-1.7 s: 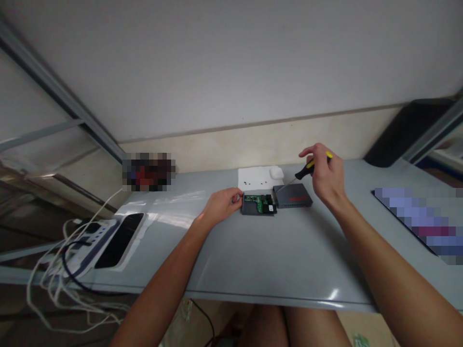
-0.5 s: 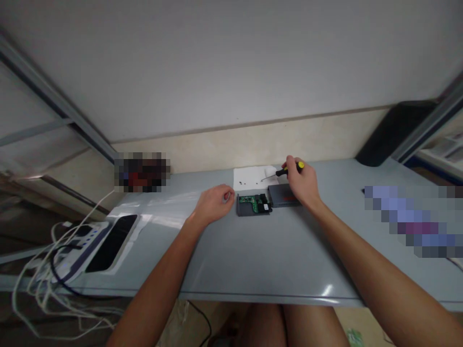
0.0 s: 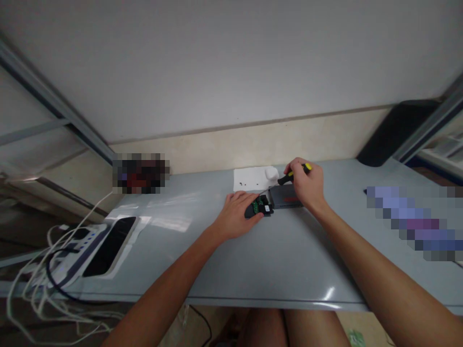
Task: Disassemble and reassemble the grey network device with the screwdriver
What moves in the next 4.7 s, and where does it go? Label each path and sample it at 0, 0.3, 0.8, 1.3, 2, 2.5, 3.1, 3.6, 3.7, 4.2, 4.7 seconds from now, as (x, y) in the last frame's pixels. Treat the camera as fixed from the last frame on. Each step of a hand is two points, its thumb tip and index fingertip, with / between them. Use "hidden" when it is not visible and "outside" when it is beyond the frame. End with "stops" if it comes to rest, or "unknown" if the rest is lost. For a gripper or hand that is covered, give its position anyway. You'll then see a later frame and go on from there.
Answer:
black and yellow screwdriver: (287, 178) (288, 178) (287, 182) (283, 185) (284, 184) (285, 185) (284, 186) (280, 186) (279, 186) (275, 186) (275, 187)
tiny black screw: (259, 193) (261, 193) (265, 199) (266, 200) (264, 199) (260, 202) (264, 201) (267, 200) (266, 200) (266, 200) hidden
left hand: (263, 215)/(262, 197) (262, 216)/(263, 197) (261, 218)/(263, 201) (261, 218)/(263, 201) (256, 208)/(257, 203) (257, 205)/(257, 206) (257, 209)/(259, 201) (261, 213)/(262, 199) (261, 213)/(262, 199) (262, 214)/(263, 199) (262, 215)/(262, 208)
right hand: (291, 166)/(285, 175) (293, 166)/(287, 175) (290, 169)/(286, 180) (284, 173)/(282, 183) (286, 172)/(283, 183) (289, 170)/(285, 182) (286, 171)/(283, 183) (281, 173)/(279, 184) (280, 173)/(279, 184) (273, 174)/(275, 184) (269, 165)/(261, 172)

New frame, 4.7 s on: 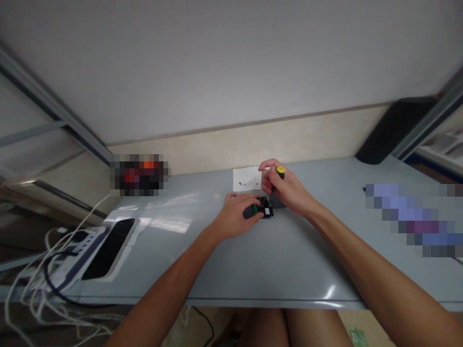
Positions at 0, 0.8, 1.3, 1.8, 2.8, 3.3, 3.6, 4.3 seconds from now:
right hand: (268, 164)/(260, 172) (281, 160)/(277, 177) (269, 169)/(272, 174) (277, 160)/(278, 168) (275, 167)/(278, 172) (276, 165)/(282, 171) (285, 150)/(274, 162) (282, 150)/(272, 162)

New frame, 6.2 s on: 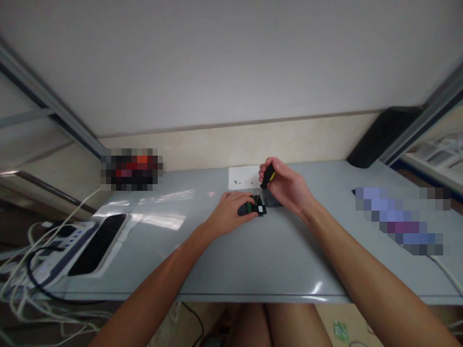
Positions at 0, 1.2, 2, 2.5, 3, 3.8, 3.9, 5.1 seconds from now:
black and yellow screwdriver: (266, 180) (273, 173) (270, 176) (271, 175) (271, 176) (272, 176) (273, 176) (263, 183)
tiny black screw: (252, 182) (251, 182) (241, 191) (242, 189) (242, 189) (244, 189) (244, 190) (242, 197)
left hand: (256, 214)/(255, 206) (259, 214)/(258, 207) (241, 193)/(242, 187) (241, 191)/(244, 193) (242, 190)/(245, 191) (242, 192)/(245, 191) (242, 192)/(246, 191) (236, 192)/(241, 195)
right hand: (273, 160)/(269, 165) (281, 155)/(277, 170) (278, 155)/(275, 172) (278, 154)/(275, 171) (280, 154)/(276, 171) (280, 154)/(277, 170) (281, 154)/(277, 171) (264, 166)/(265, 180)

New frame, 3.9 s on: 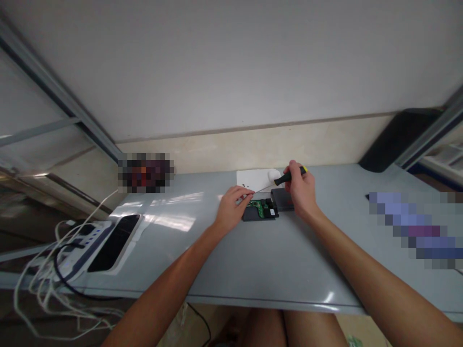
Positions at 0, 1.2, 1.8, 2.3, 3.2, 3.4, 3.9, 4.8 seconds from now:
black and yellow screwdriver: (282, 179) (272, 186) (270, 187) (266, 188) (259, 185) (261, 183) (259, 184) (257, 185)
tiny black screw: (253, 193) (252, 200) (248, 203) (247, 204) (248, 205) (248, 205) hidden hidden
left hand: (251, 195)/(255, 195) (244, 195)/(249, 199) (246, 195)/(249, 204) stops
right hand: (291, 158)/(286, 174) (274, 169)/(274, 183) (272, 171)/(273, 184) (266, 171)/(268, 184) (261, 178)/(261, 169) (264, 177)/(261, 164) (261, 177)/(258, 168) (255, 179)/(257, 169)

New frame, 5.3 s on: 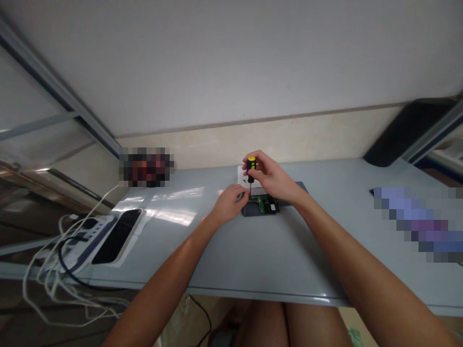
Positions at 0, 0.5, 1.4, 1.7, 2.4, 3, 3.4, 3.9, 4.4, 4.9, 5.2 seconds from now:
black and yellow screwdriver: (251, 176) (252, 176) (257, 178) (260, 181) (260, 178) (259, 177) (261, 181) (261, 179) (258, 179) (262, 178) (264, 180)
right hand: (248, 173)/(246, 164) (245, 171)/(250, 161) (262, 154)/(254, 162) (254, 160)/(262, 167) (268, 149)/(260, 165) (269, 149)/(255, 155) (256, 158)/(263, 167) (261, 159)/(264, 167) (263, 158)/(260, 164) (266, 153)/(260, 161) (268, 154)/(264, 173)

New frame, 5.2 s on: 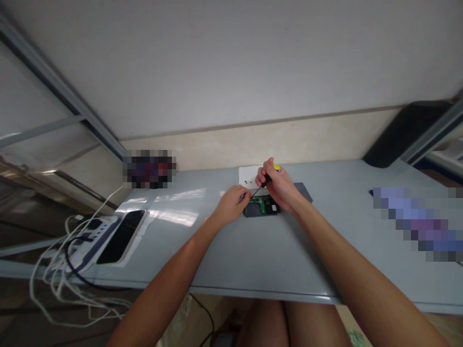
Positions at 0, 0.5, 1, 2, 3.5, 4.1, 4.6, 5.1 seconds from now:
right hand: (268, 156)/(265, 174) (262, 162)/(261, 166) (270, 156)/(261, 163) (250, 166)/(259, 178) (267, 154)/(257, 162) (260, 159)/(268, 165) (257, 163)/(258, 170) (264, 157)/(255, 163)

